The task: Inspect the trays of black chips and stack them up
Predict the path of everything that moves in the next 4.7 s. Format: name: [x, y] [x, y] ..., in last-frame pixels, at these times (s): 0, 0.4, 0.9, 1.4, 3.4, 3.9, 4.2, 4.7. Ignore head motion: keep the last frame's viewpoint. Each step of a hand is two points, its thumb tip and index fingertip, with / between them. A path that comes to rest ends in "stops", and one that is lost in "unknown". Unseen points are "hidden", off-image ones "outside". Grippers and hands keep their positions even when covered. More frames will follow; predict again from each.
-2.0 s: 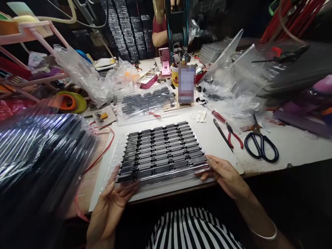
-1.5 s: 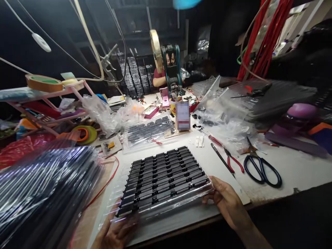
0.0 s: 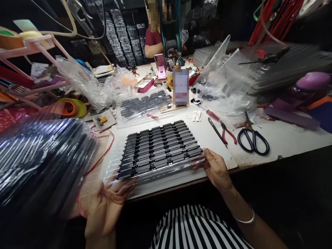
clear ribbed plastic chip tray: [157, 150] [157, 150] [157, 150] [155, 154] hidden hidden [157, 161] [160, 160]
left hand: [106, 180]/[118, 167] [108, 180]/[118, 166] [103, 180]/[115, 166] [98, 180]/[109, 168] unknown
right hand: [204, 149]/[197, 153] [203, 150]/[196, 154] [207, 148]/[197, 153] [199, 163]/[194, 172] unknown

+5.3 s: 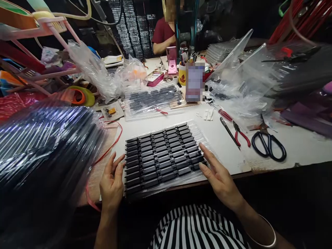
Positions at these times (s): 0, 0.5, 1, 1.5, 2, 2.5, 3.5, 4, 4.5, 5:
clear ribbed plastic chip tray: [166, 157] [163, 158] [164, 153] [166, 149] [171, 150] [173, 153] [167, 155] [168, 157] [169, 157] [176, 153]
left hand: [122, 163]/[115, 152] [119, 157]/[117, 148] [110, 152]/[110, 141] [107, 151]/[105, 139] [116, 148]/[115, 139] [119, 165]/[119, 157] [126, 169]/[125, 158] [126, 169]/[125, 158] [123, 150]/[121, 145] [189, 124]/[190, 124]
right hand: [201, 163]/[200, 144] [206, 142]/[200, 131] [210, 144]/[206, 124] [212, 142]/[212, 122] [213, 145]/[205, 128] [215, 153]/[207, 141] [208, 148]/[196, 135] [200, 136]/[192, 127] [209, 143]/[201, 133] [246, 138]/[238, 134]

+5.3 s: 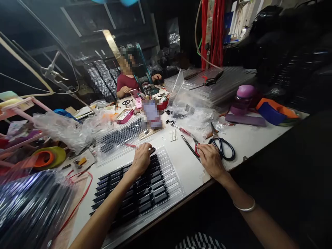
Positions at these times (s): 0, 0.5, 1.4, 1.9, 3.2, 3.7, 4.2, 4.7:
red-handled screwdriver: [183, 130] [182, 129] [191, 151] [195, 155] [204, 154] [202, 159] [207, 156] [193, 160]
small black chip: [152, 150] [182, 162] [183, 165] [154, 148] [152, 155] stops
small black chip: [151, 161] [151, 161] [151, 161] hidden [183, 161] [181, 164] [176, 158] [153, 156]
left hand: [152, 150]/[153, 150] [186, 165]/[189, 159] [187, 168]/[189, 169] [158, 151]/[160, 140] [187, 164]/[188, 158] [185, 167]/[188, 168] [178, 161]/[181, 153] [151, 158]/[153, 155]
right hand: [199, 150]/[195, 149] [178, 132]/[179, 128] [184, 162]/[183, 161] [189, 158]/[188, 157] [197, 154]/[196, 153] [187, 162]/[183, 158] [192, 157]/[189, 155] [186, 162]/[185, 161]

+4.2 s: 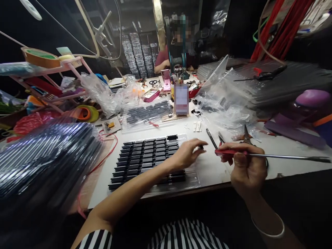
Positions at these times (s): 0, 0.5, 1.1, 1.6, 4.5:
clear ribbed plastic chip tray: [153, 163] [153, 163] [153, 163] [145, 164] [155, 167]
clear ribbed plastic chip tray: [44, 159] [44, 159] [44, 159] [44, 159] [55, 159]
red-handled screwdriver: [252, 155] [219, 155] [217, 153] [217, 143] [217, 143]
small black chip: [200, 147] [174, 139] [174, 141] [174, 141] hidden
left hand: [202, 150]/[207, 144] [172, 140]/[175, 137] [139, 141]/[143, 133] [104, 169]/[108, 162] [110, 172]/[105, 174]
right hand: [229, 151]/[225, 147] [212, 154]/[209, 153] [211, 150]/[212, 143] [174, 153]/[178, 138] [180, 183]/[176, 176]

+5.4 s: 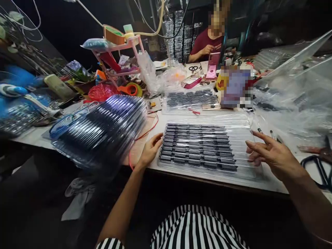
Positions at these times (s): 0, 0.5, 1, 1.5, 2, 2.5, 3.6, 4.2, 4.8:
clear ribbed plastic chip tray: [200, 151] [203, 148] [202, 156] [199, 156] [203, 180] [198, 140] [196, 145] [206, 139] [261, 95]
clear ribbed plastic chip tray: [205, 142] [203, 144] [202, 152] [200, 153] [207, 176] [193, 144] [195, 149] [199, 150] [200, 148]
left hand: [162, 140]/[162, 134] [176, 142]/[173, 132] [174, 140]/[173, 131] [175, 140]/[173, 132] [149, 172]/[160, 161] unknown
right hand: [246, 141]/[248, 134] [245, 149]/[233, 137] [251, 162]/[237, 146] [248, 160]/[233, 145] [274, 191]/[252, 168] [274, 151]/[260, 147] [224, 150]/[224, 138] [249, 142]/[246, 130] [285, 149]/[271, 131]

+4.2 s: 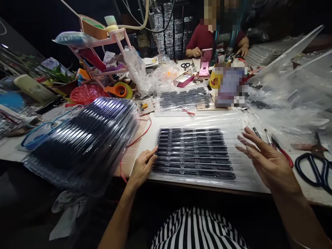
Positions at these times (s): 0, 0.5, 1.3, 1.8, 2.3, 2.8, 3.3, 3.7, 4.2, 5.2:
clear ribbed plastic chip tray: [202, 144] [258, 96] [313, 126] outside outside [298, 128] [263, 140] [281, 122] [246, 122] [189, 156]
clear ribbed plastic chip tray: [196, 155] [197, 154] [197, 154] [197, 154] [195, 152] [193, 154] [185, 156] [185, 156] [189, 156] [190, 159]
left hand: [156, 156]/[158, 148] [148, 151]/[151, 145] [207, 170]/[211, 168] [184, 163]/[184, 157] [151, 164]/[153, 162] [152, 152]/[151, 143] [149, 154]/[148, 145] [151, 151]/[148, 142] [149, 150]/[147, 141] [146, 149]/[148, 141]
right hand: [247, 146]/[244, 134] [284, 153]/[268, 133] [311, 171]/[312, 150] outside [316, 200]/[331, 177] [274, 170]/[290, 155] [266, 173]/[270, 154] [271, 160]/[279, 144] [283, 156]/[291, 141] [237, 156]/[236, 144]

